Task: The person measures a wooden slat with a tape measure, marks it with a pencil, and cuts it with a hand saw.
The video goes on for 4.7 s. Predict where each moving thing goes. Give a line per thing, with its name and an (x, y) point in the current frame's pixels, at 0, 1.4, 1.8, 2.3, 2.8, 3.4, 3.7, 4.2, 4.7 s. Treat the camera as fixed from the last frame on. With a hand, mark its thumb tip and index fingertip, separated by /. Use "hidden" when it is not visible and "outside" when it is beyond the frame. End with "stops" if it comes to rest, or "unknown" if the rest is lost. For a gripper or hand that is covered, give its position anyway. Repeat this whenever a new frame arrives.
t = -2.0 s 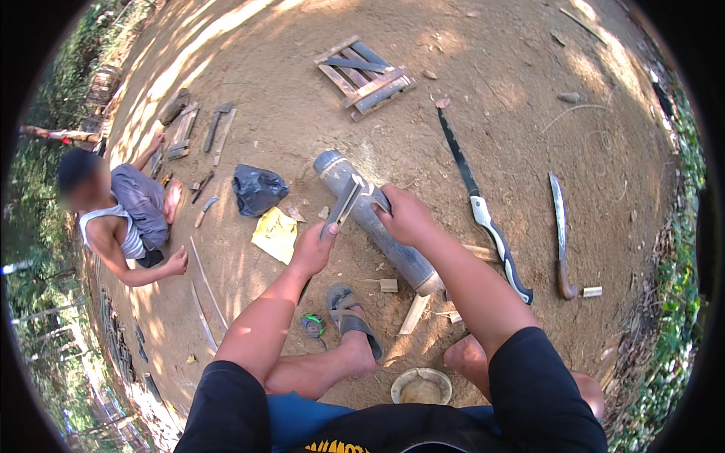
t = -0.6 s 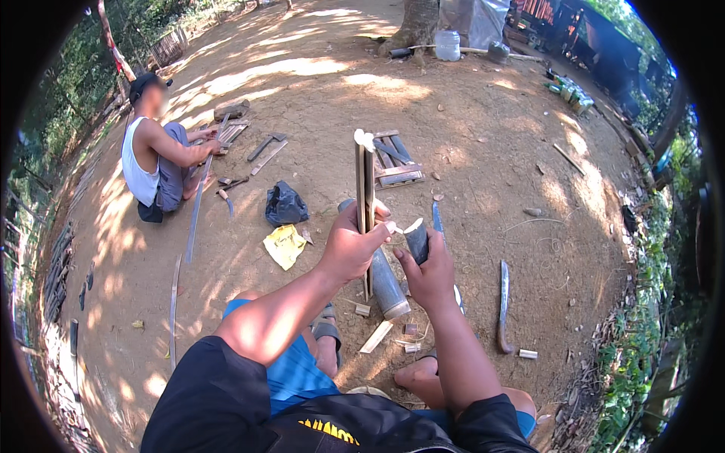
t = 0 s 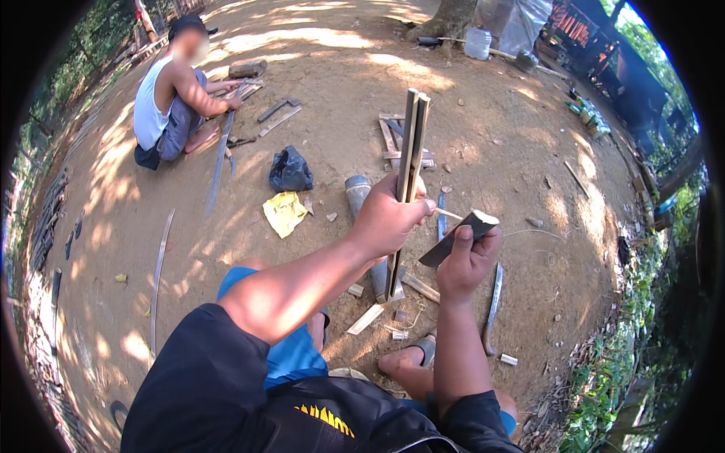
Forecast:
pair of long dark bamboo slats: (406, 195) (300, 254) (281, 286) (279, 276) (288, 263) (299, 261) (294, 260) (291, 267) (295, 261)
short bamboo slat, pale on one side: (458, 239) (361, 267) (342, 254) stops
folding hand saw with black and white handle: (443, 240) (443, 240) (443, 240) (439, 259) (414, 224) (321, 183) (293, 190) (186, 172) (186, 172)
left hand: (426, 202)/(417, 192) (310, 253)/(303, 251) (291, 281)/(284, 276) (288, 269)/(284, 267) (291, 255)/(287, 252) (301, 269)/(292, 256) (297, 278)/(284, 263) (295, 287)/(285, 276) (301, 277)/(297, 274)
right hand: (479, 230)/(484, 226) (363, 259)/(365, 251) (449, 280)/(466, 270) (454, 308)/(464, 297) (429, 279)/(436, 275) (321, 219)/(325, 213) (295, 215)/(299, 211) (300, 179)/(316, 162) (375, 305)/(382, 282)

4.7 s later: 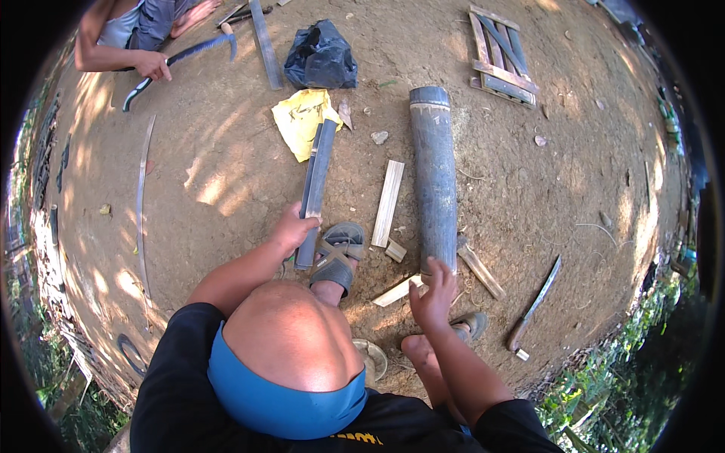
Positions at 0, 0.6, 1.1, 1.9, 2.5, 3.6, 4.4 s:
pair of long dark bamboo slats: (314, 193) (332, 200) (349, 190) (348, 196) (350, 196) (346, 189) (341, 189)
left hand: (320, 220)/(315, 210) (336, 223)/(332, 212) (353, 209)/(349, 198) (340, 228)/(330, 217) (334, 257)/(322, 245) (349, 235)/(323, 200) (347, 217)/(322, 192)
right hand: (415, 281)/(433, 257) (417, 258)/(427, 241) (388, 329)/(394, 311) (409, 313)/(418, 298) (428, 325)/(436, 314) (416, 370)/(428, 334) (413, 369)/(427, 334)

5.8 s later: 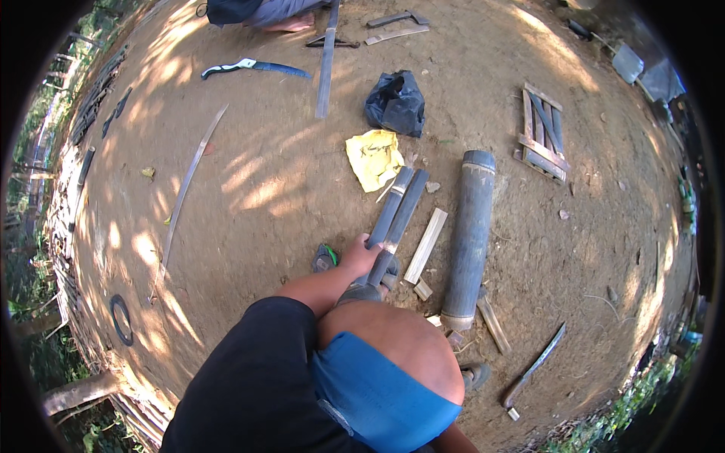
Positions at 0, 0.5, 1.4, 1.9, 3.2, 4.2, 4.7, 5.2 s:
left hand: (382, 244)/(369, 237) (363, 247)/(361, 244) (366, 238)/(366, 239) (374, 230)/(375, 235) (350, 208)/(349, 211) (338, 218)/(333, 218) (342, 231)/(336, 229) (347, 232)/(342, 230)
right hand: (429, 406)/(424, 382) (426, 399)/(438, 374) (426, 397)/(439, 375) (427, 398)/(441, 378) (424, 400)/(438, 380) (422, 403)/(435, 384) (426, 406)/(449, 399) (428, 398)/(449, 394)

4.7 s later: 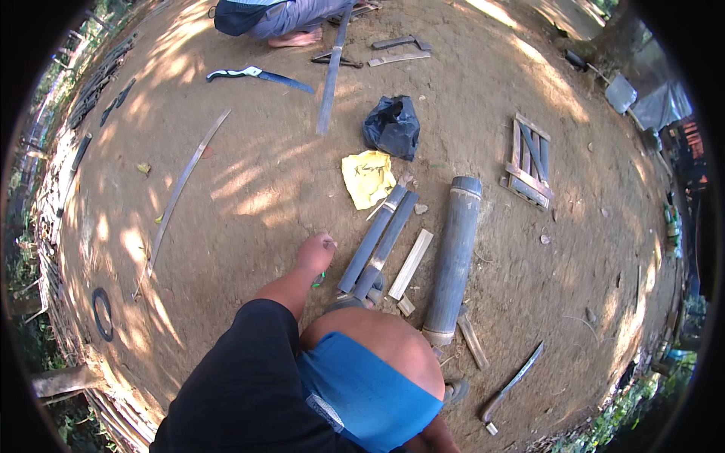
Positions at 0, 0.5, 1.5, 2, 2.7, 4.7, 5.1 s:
left hand: (338, 245)/(332, 243) (343, 247)/(337, 244) (333, 246)/(331, 245) (329, 247)/(326, 245) (335, 253)/(331, 251) (359, 265)/(361, 248) (414, 267)/(411, 247)
right hand: (408, 419)/(431, 414) (411, 412)/(431, 409) (413, 407)/(432, 403) (405, 411)/(429, 409) (405, 411)/(425, 413) (405, 407)/(426, 400) (404, 411)/(425, 397)

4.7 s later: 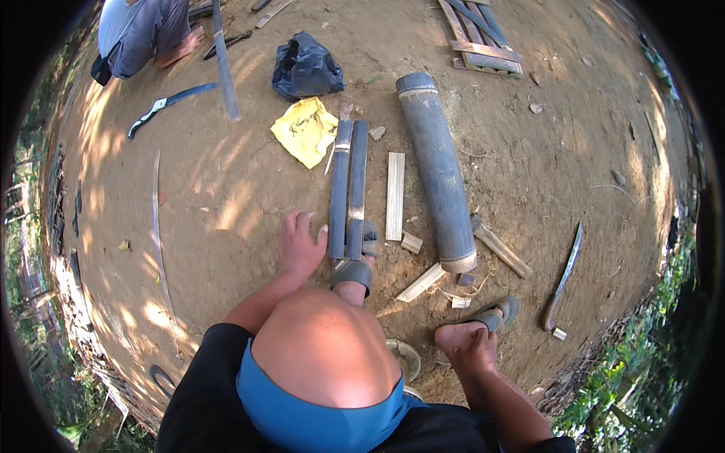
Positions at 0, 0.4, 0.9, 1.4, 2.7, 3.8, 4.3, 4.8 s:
short bamboo slat, pale on one side: (395, 196) (395, 198) (392, 196) (353, 184) (357, 281) (291, 250) (287, 234) (361, 217)
green and black tape measure: (301, 262) (301, 262) (301, 262) (301, 262) (301, 262) (302, 269) (312, 241) (395, 251)
left hand: (338, 226)/(332, 209) (399, 200)/(386, 181) (396, 186)/(394, 182) (347, 169)/(364, 172) (354, 287)/(363, 276) (309, 263)/(284, 254) (319, 243)/(301, 230) (386, 244)/(375, 223)
right hand: (457, 351)/(476, 334) (456, 354)/(473, 332) (458, 356)/(475, 333) (461, 349)/(482, 324) (454, 347)/(483, 320) (452, 341)/(476, 314) (418, 316)/(439, 282) (380, 276)/(411, 211)

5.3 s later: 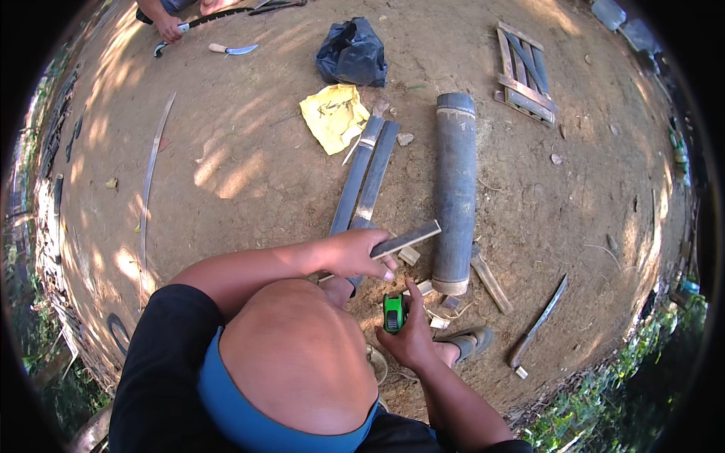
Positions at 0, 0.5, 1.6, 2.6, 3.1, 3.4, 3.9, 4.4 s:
short bamboo slat, pale on one side: (382, 249) (385, 255) (388, 210) (380, 201) (376, 202) (378, 201) (378, 201) (373, 199)
green and black tape measure: (393, 314) (396, 295) (396, 302) (390, 305) (389, 307) (391, 308) stops
left hand: (390, 272)/(387, 254) (389, 286)/(391, 262) (391, 212)/(396, 205) (385, 197)/(390, 186) (381, 198)/(386, 187) (382, 198)/(387, 187) (383, 197)/(388, 184) (378, 195)/(384, 182)
right hand: (378, 329)/(412, 280) (382, 312)/(417, 257) (373, 316)/(395, 286) (367, 320)/(393, 285) (367, 320)/(392, 286) (369, 321)/(394, 286) (373, 325)/(398, 290) (370, 326)/(395, 292)

